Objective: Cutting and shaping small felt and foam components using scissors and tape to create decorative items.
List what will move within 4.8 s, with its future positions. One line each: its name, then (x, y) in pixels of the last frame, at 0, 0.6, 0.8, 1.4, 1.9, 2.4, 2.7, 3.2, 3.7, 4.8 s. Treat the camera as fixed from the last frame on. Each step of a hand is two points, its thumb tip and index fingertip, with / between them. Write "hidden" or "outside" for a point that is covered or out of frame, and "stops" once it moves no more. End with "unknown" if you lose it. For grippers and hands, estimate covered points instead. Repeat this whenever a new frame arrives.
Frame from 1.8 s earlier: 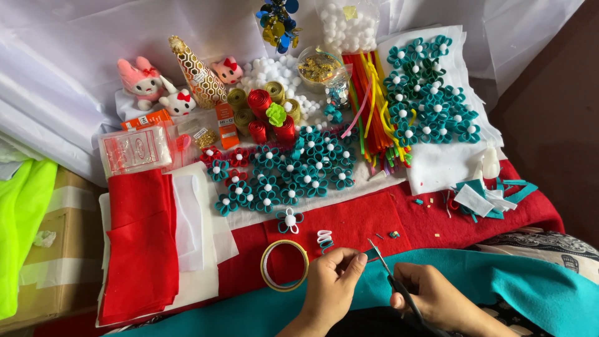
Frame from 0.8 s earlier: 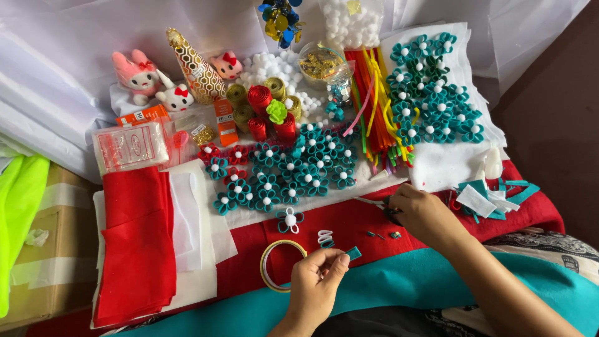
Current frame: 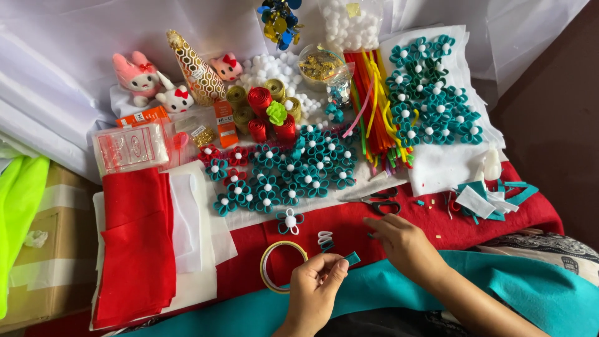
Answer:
right hand: (378, 234)/(365, 219) (418, 203)/(414, 200) (458, 195)/(453, 193) (454, 210)/(443, 203) (443, 236)/(443, 243) (430, 209)/(430, 212) (436, 203)/(436, 199) (439, 206)/(438, 212) (441, 217)/(439, 220) (478, 195)/(474, 190)

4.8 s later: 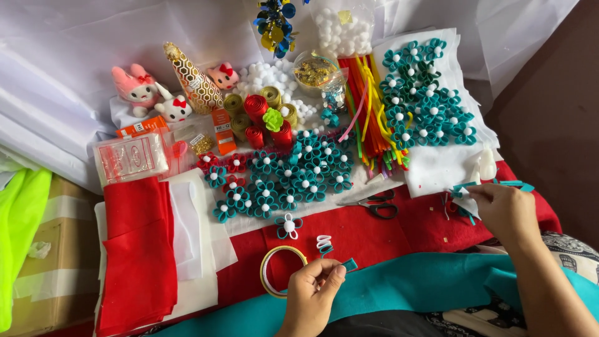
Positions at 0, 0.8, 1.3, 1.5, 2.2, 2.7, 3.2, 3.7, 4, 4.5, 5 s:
black-handled scissors: (371, 204) (371, 204) (371, 204) (371, 204) (371, 204) (371, 204) (371, 204) (371, 204) (371, 204) (390, 220) (357, 241)
roll of yellow tape: (284, 271) (284, 271) (284, 271) (284, 271) (284, 271) (284, 271) (284, 271) (284, 271) (284, 269) (278, 271) (301, 270)
small teal felt strip: (349, 266) (349, 267) (350, 268) (350, 267) (347, 267) (346, 266) (351, 271) (328, 282) (316, 288) (297, 297) (323, 301)
left hand: (344, 267)/(347, 272) (343, 268)/(346, 272) (345, 269)/(347, 274) (344, 269)/(348, 273) (341, 269)/(345, 273) (341, 268)/(345, 275) (346, 271)/(346, 280) (340, 296)/(335, 297) (299, 303)/(291, 301) (298, 302)/(290, 307) (324, 306)/(316, 306)
right hand: (476, 194)/(472, 190) (463, 192)/(468, 194) (435, 215)/(433, 217) (458, 227)/(456, 232) (462, 266)/(458, 272) (490, 197)/(489, 192) (378, 258)/(377, 259) (372, 245)/(369, 246) (383, 215)/(379, 192) (396, 236)/(408, 227) (351, 261)/(362, 230)

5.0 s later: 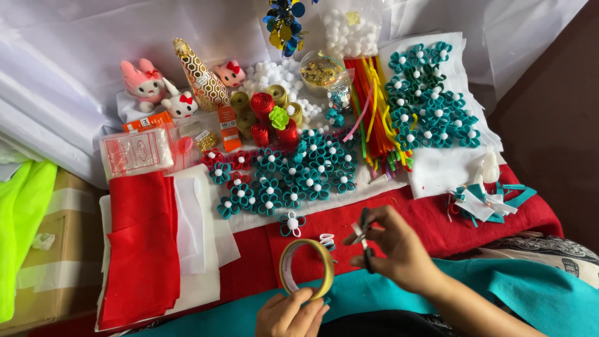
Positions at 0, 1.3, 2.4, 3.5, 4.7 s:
black-handled scissors: (364, 241) (367, 255) (363, 267) (364, 264) (368, 248)
roll of yellow tape: (306, 269) (305, 265) (314, 265) (315, 263) (327, 270)
right hand: (356, 261)/(367, 230) (358, 284)/(365, 249) (349, 298)/(372, 268) (351, 294)/(377, 264) (348, 262)/(359, 249)

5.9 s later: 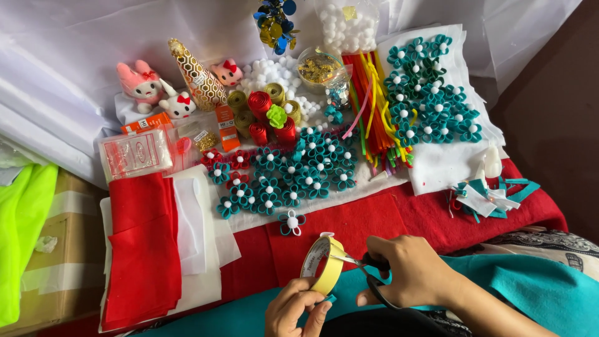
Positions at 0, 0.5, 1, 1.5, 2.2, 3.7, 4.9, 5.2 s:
black-handled scissors: (367, 269) (366, 266) (366, 265) (366, 263) (376, 246) (364, 286) (360, 284) (360, 284)
roll of yellow tape: (322, 267) (321, 266) (322, 263) (322, 262) (333, 269) (308, 275) stops
small teal felt strip: (330, 299) (331, 299) (332, 298) (332, 297) (344, 306) (322, 293) stops
left hand: (328, 303)/(322, 299) (328, 303)/(323, 300) (330, 303)/(324, 296) (331, 301)/(326, 297) (343, 309)/(337, 305) (323, 294)/(312, 300) stops
right hand: (355, 305)/(378, 268) (353, 303)/(385, 267) (351, 298)/(388, 265) (352, 297)/(389, 261) (354, 262)/(370, 249) (352, 309)/(374, 292) (344, 298)/(372, 290) (345, 300)/(368, 291)

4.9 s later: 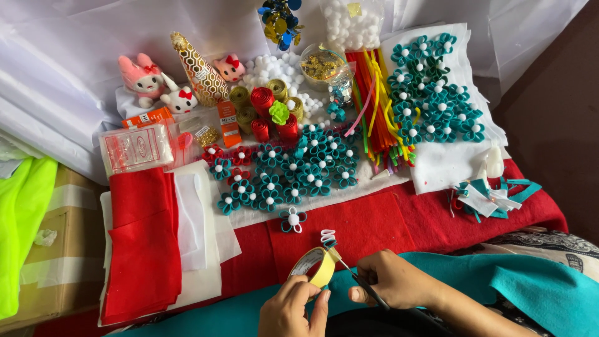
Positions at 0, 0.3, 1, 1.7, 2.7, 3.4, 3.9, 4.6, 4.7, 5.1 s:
black-handled scissors: (361, 281) (360, 282) (359, 279) (358, 279) (360, 277) (360, 276) (360, 270) (396, 238) (393, 238) (383, 238)
roll of yellow tape: (312, 270) (311, 270) (314, 269) (314, 269) (315, 268) (314, 269) (309, 270) (288, 259) (288, 264) (288, 264)
small teal felt strip: (326, 288) (325, 288) (327, 290) (328, 290) (328, 290) (328, 290) (322, 292) (312, 281) (313, 282) (313, 268)
left hand: (326, 292)/(317, 295) (325, 291)/(316, 295) (328, 293)/(318, 297) (328, 292)/(318, 300) (328, 292)/(318, 301) (327, 292)/(318, 300) (322, 294)/(314, 301) (312, 285)/(305, 287) (313, 286)/(307, 288) (312, 272)/(310, 272)
right hand: (346, 295)/(373, 287) (347, 297)/(369, 288) (344, 293)/(367, 286) (345, 295)/(371, 285) (346, 296)/(375, 282) (349, 297)/(376, 281) (349, 299)/(376, 275) (407, 261)/(402, 223) (413, 253)/(402, 228) (387, 240)/(386, 237)

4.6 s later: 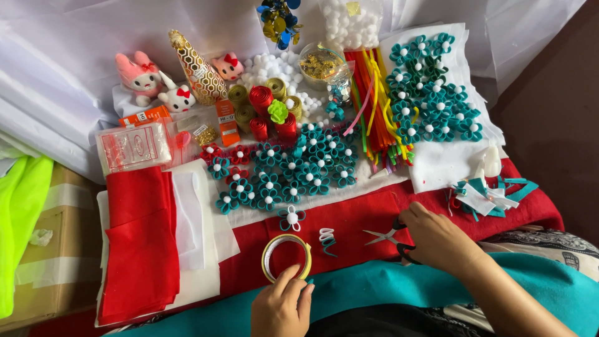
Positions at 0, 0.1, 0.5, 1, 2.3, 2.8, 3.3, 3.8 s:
black-handled scissors: (395, 239) (392, 239) (382, 239) (382, 239) (382, 239) (382, 239) (398, 241) (366, 282)
small teal felt strip: (311, 282) (312, 283) (312, 269) (332, 257) (344, 275) (331, 271) (313, 256) (332, 259)
small piece of yellow tape: hidden hidden hidden hidden (351, 274) (346, 269) (327, 253) (346, 255)
left hand: (310, 286)/(304, 288) (311, 287)/(306, 289) (311, 272)/(308, 272) (331, 261)/(333, 255) (348, 277)/(345, 276) (339, 271)/(337, 269) (320, 255)/(322, 258) (339, 257)/(341, 262)
right hand: (405, 261)/(400, 223) (411, 253)/(400, 228) (385, 240)/(384, 237) (367, 231)/(368, 232) (356, 276)/(359, 275) (386, 247)/(388, 230) (403, 259)/(401, 242) (366, 302)/(356, 296)

